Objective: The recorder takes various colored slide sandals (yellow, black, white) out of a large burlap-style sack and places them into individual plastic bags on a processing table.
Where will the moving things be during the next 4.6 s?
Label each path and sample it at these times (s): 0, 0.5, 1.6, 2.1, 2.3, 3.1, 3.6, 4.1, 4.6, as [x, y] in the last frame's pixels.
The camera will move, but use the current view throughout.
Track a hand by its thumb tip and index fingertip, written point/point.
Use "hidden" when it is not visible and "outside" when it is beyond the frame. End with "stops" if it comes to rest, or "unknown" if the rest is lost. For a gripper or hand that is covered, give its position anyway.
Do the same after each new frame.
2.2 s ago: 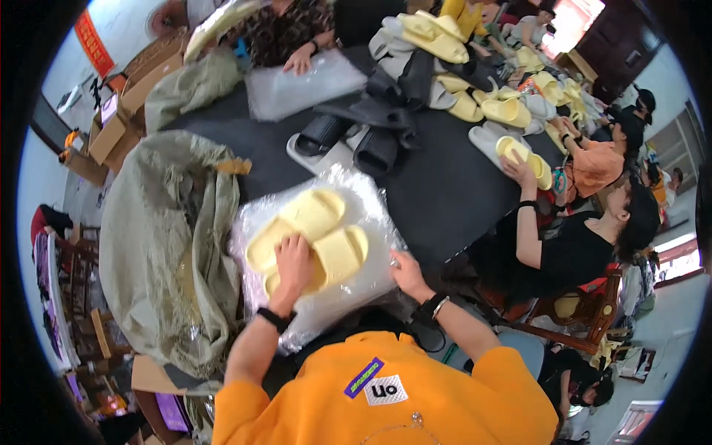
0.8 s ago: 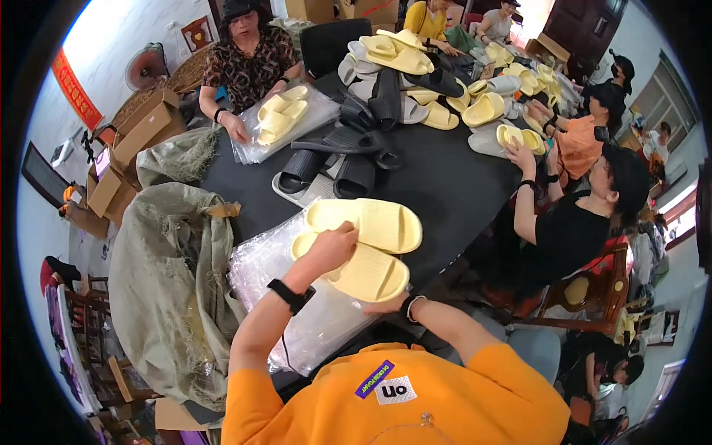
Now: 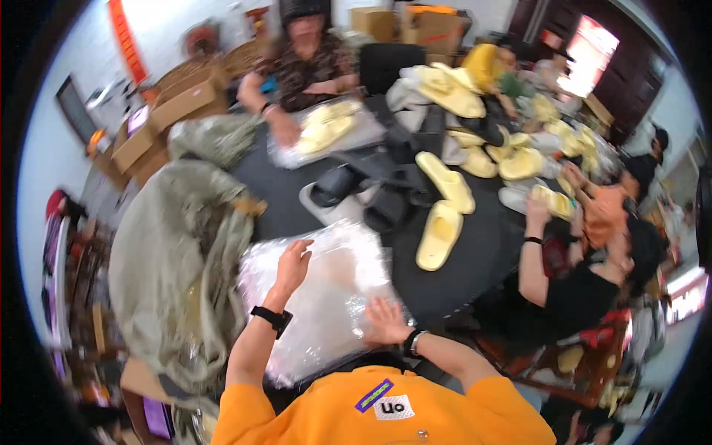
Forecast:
pair of yellow slides: hidden hidden [201, 274] [186, 282] [236, 274] [330, 304] [327, 305] [331, 300] [333, 295]
clear plastic bag: hidden hidden [202, 271] [188, 279] [235, 281] [323, 311] [319, 312] [325, 305] [327, 300]
large green woven sack: [180, 267] [160, 277] [181, 269] stops
left hand: [309, 255]/[312, 244] [227, 302]/[229, 297] [203, 282]/[205, 291] [169, 279]/[175, 281] [227, 305]/[232, 307] [281, 326]/[272, 311] [268, 352]/[266, 344] [279, 316]/[280, 299] [293, 296]/[287, 286]
right hand: [367, 342]/[369, 307] [377, 338]/[379, 301] [379, 338]/[383, 299] [379, 337]/[382, 299] [376, 337]/[380, 301] [384, 302]/[385, 292] [381, 307]/[385, 293] [375, 318]/[377, 308] [375, 311]/[375, 298]

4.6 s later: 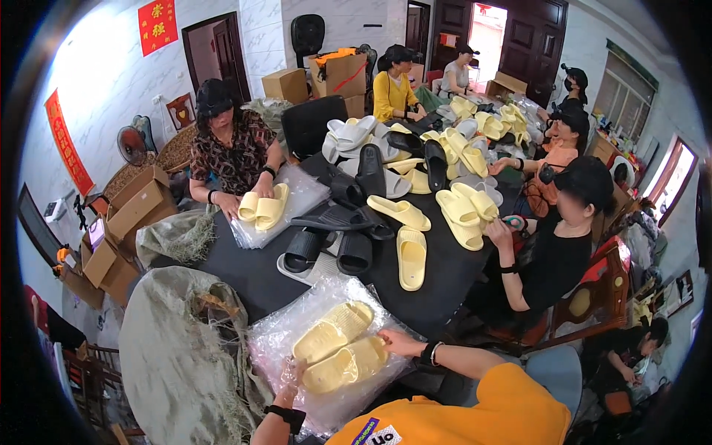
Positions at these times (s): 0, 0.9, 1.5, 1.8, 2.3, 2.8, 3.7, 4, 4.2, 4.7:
pair of yellow slides: [340, 347] [333, 352] [328, 350] [327, 352] [302, 369] [292, 370] [339, 347] [263, 362] [275, 337] [331, 323]
left hand: [305, 362]/[295, 355] [326, 368]/[320, 352] [327, 352]/[324, 346] [323, 355]/[319, 347] [304, 372]/[297, 361] [288, 376]/[286, 369] [339, 348]/[334, 343] [260, 363]/[256, 360] [274, 346]/[267, 340] [331, 327]/[328, 319]
right hand: [384, 346]/[379, 335] [380, 341]/[372, 328] [390, 352]/[386, 344] [392, 347]/[394, 344] [390, 347]/[387, 342] [395, 335]/[390, 333] [395, 358]/[392, 354] [395, 357]/[390, 353] [400, 349]/[395, 345] [399, 351]/[394, 351]

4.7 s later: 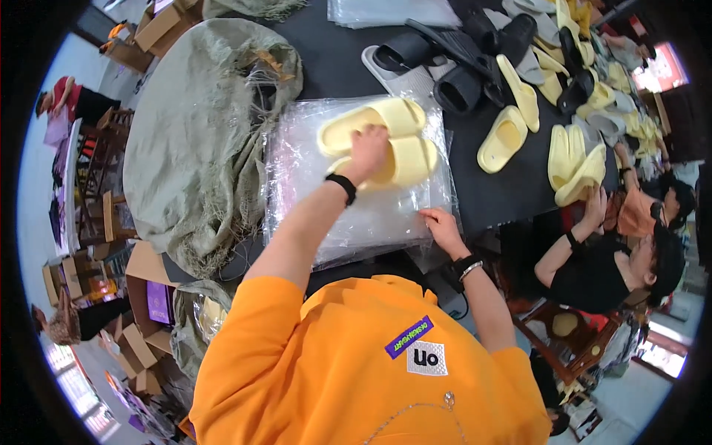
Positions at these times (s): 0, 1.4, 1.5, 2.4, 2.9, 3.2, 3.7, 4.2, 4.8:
pair of yellow slides: [378, 144] [354, 185] [366, 186] [524, 98] stops
pair of black slides: hidden hidden hidden hidden hidden hidden hidden [221, 109] [259, 107]
clear plastic bag: [358, 189] [362, 172] stops
clear plastic bag: hidden hidden hidden hidden hidden hidden hidden [229, 112] [257, 106]
left hand: [380, 146]/[383, 136] [345, 196]/[352, 182] [359, 200]/[366, 186] [329, 199]/[331, 191] [200, 200]/[197, 190] [216, 194]/[214, 187] [209, 160]/[208, 160] [130, 166]/[117, 174] [228, 138]/[230, 133]
right hand: [427, 217]/[422, 212] [407, 210]/[411, 177] [407, 213]/[409, 183] [431, 164]/[432, 147] [400, 213]/[397, 199] [402, 210]/[397, 197] [401, 209]/[399, 195] [400, 208]/[400, 195] [390, 208]/[388, 199]

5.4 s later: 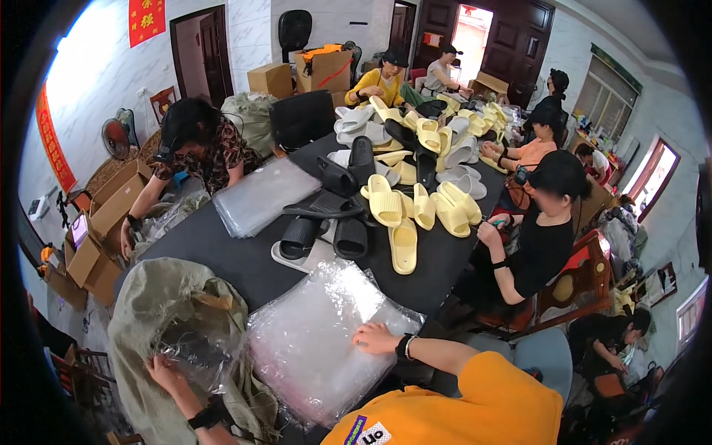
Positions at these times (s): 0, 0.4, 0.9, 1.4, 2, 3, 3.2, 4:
pair of black slides: [198, 354] [245, 343] [302, 369] [305, 367] [307, 362] [306, 377] [292, 397] [337, 326]
clear plastic bag: [202, 356] [247, 354] [304, 373] [307, 374] [313, 372] [330, 361] [332, 356] [328, 347]
left hand: [157, 354]/[153, 353] [265, 381]/[269, 374] [310, 409]/[308, 404] [296, 407]/[301, 403] [311, 371]/[300, 360] [307, 393]/[297, 374] [286, 413]/[279, 403] [336, 324]/[333, 318]
right hand: [364, 348]/[358, 344] [366, 348]/[361, 346] [362, 321]/[359, 321] [361, 334]/[358, 331] [364, 327]/[367, 332] [380, 316]/[382, 321] [381, 314]/[383, 318] [392, 343]/[384, 334]

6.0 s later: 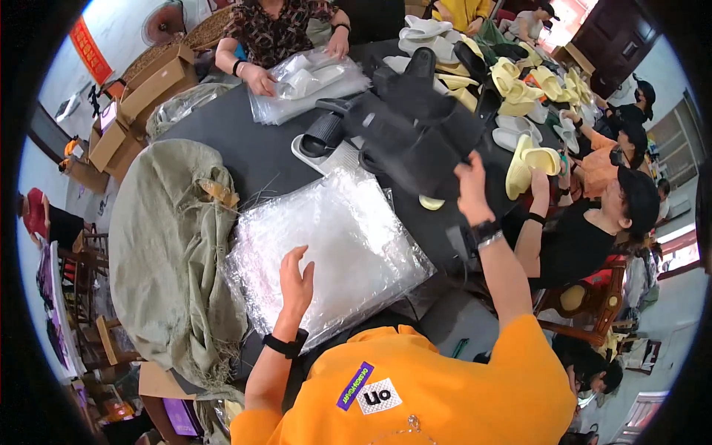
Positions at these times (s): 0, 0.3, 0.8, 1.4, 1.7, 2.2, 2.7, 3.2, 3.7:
pair of black slides: [414, 139] [412, 110] stops
large green woven sack: [176, 256] [176, 256] [168, 268] [163, 266] [164, 252] [175, 245] [158, 257] [155, 263] [170, 261]
left hand: [312, 266]/[306, 249] [299, 285]/[298, 276] [204, 310]/[203, 300] [205, 263]/[198, 249] [235, 263]/[235, 259] [202, 254]/[200, 247] [170, 251]/[165, 238] [179, 249]/[173, 234] [201, 244]/[203, 240]
right hand: [453, 165]/[458, 151] [391, 192]/[401, 172] [358, 272]/[352, 263] [350, 278]/[344, 240] [346, 284]/[345, 245] [350, 284]/[353, 248] [355, 284]/[354, 238] [358, 282]/[355, 236] [352, 284]/[351, 241]

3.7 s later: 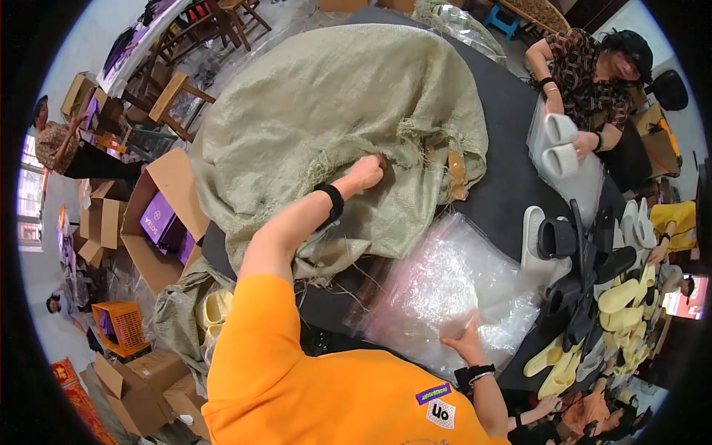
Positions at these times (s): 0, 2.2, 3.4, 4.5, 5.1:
pair of white slides: hidden [395, 194] [423, 278] [410, 259] [409, 260]
clear plastic bag: hidden hidden [412, 285] [407, 264] [404, 268]
left hand: [383, 169]/[386, 164] [395, 184]/[408, 172] [334, 265]/[343, 265] [353, 214]/[360, 214] [356, 232]/[354, 209]
right hand: [444, 342]/[476, 313] [445, 339]/[481, 310] [500, 289]/[481, 293] [443, 307]/[454, 287] [457, 309]/[462, 290]

